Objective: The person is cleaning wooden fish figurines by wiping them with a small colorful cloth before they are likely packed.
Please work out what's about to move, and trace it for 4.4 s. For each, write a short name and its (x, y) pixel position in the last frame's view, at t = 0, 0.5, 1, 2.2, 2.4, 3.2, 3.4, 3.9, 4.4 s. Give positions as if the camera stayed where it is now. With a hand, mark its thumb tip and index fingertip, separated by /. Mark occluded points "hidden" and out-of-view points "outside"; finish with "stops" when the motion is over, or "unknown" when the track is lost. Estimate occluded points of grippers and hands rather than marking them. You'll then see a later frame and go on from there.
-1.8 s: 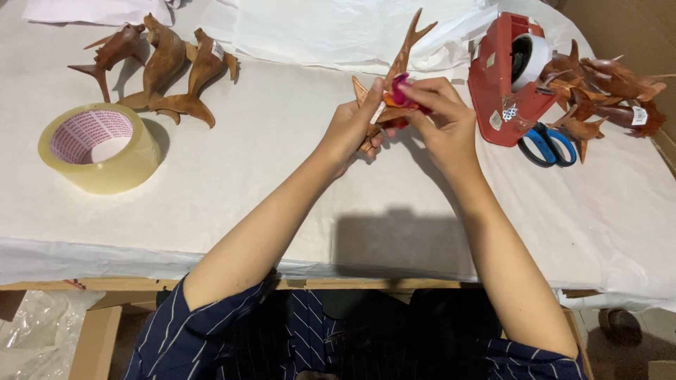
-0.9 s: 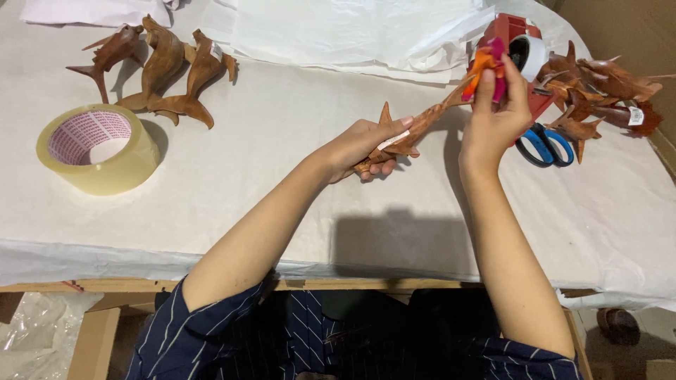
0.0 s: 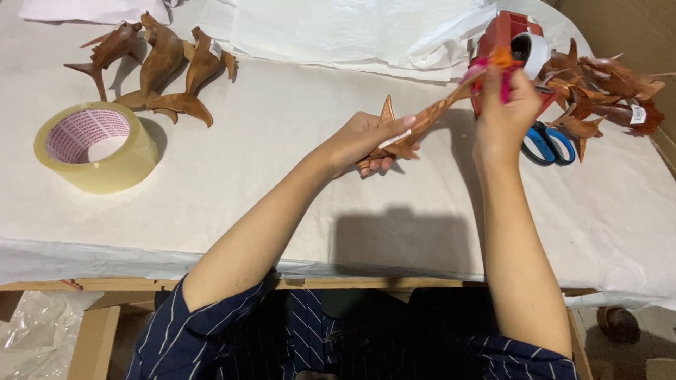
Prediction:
carved wooden shark figurine: (406, 131) (402, 118) (396, 115) (389, 103) (388, 104) (378, 98) (383, 105) (395, 121) (382, 107)
small pink and orange cloth: (496, 69) (424, 90) (433, 93) (446, 82) (432, 95) (513, 74) (487, 74) (414, 114) (431, 108)
left hand: (413, 120)/(419, 153) (414, 129)/(410, 129) (408, 130)/(387, 130) (396, 116)/(379, 92) (367, 97)/(375, 95) (378, 104)/(373, 78) (370, 98)/(392, 66) (386, 95)/(418, 71) (382, 84)/(375, 66)
right hand: (490, 66)/(479, 68) (425, 92)/(420, 75) (423, 103)/(417, 85) (454, 88)/(446, 68) (425, 101)/(428, 87) (504, 72)/(504, 64) (487, 77)/(486, 65) (407, 107)/(405, 115) (417, 111)/(430, 114)

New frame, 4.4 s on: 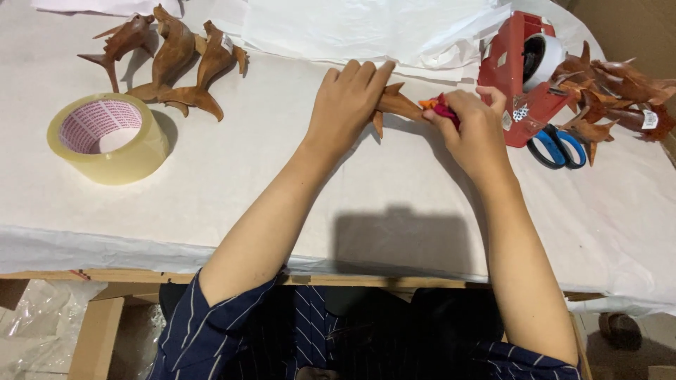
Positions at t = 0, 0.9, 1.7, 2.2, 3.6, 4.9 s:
carved wooden shark figurine: (393, 104) (385, 120) (399, 106) (405, 105) (400, 120) (395, 116)
small pink and orange cloth: (441, 108) (403, 120) (437, 117) (485, 105) (401, 110) (409, 109)
left hand: (394, 82)/(388, 63) (362, 115)/(368, 95) (379, 108)/(384, 92) (378, 89)/(388, 81) (383, 103)/(382, 106) (376, 128)/(377, 106)
right hand: (428, 110)/(441, 113) (386, 146)/(389, 95) (406, 119)/(452, 128) (467, 82)/(488, 118) (400, 115)/(395, 98) (412, 113)/(406, 97)

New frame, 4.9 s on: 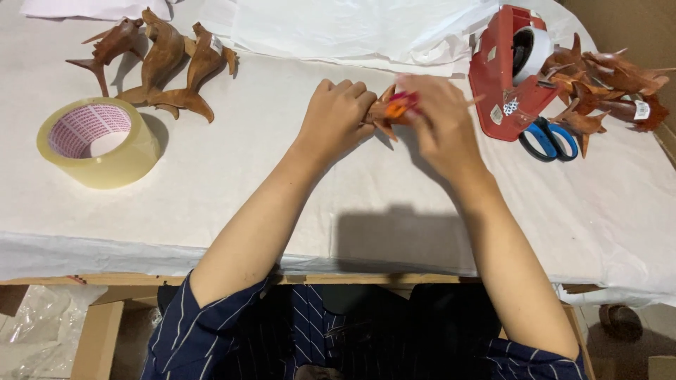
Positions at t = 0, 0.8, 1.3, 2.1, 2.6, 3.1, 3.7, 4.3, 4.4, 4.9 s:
small pink and orange cloth: (401, 104) (396, 94) (404, 85) (425, 107) (412, 98) (419, 75) (443, 77) (451, 77) (455, 78) (485, 81)
left hand: (370, 125)/(370, 103) (375, 121)/(370, 96) (372, 122)/(366, 93) (355, 95)/(350, 96) (380, 114)/(372, 108) (402, 123)/(357, 121) (401, 127)/(365, 134) (390, 131)/(365, 120) (386, 130)/(361, 115) (391, 121)/(366, 110)
right hand: (404, 108)/(398, 92) (397, 107)/(383, 90) (389, 112)/(395, 79) (401, 118)/(412, 93) (410, 98)/(407, 91) (431, 100)/(402, 87) (458, 87)/(436, 72) (457, 84)/(448, 64) (461, 85)/(456, 60) (499, 71)/(499, 62)

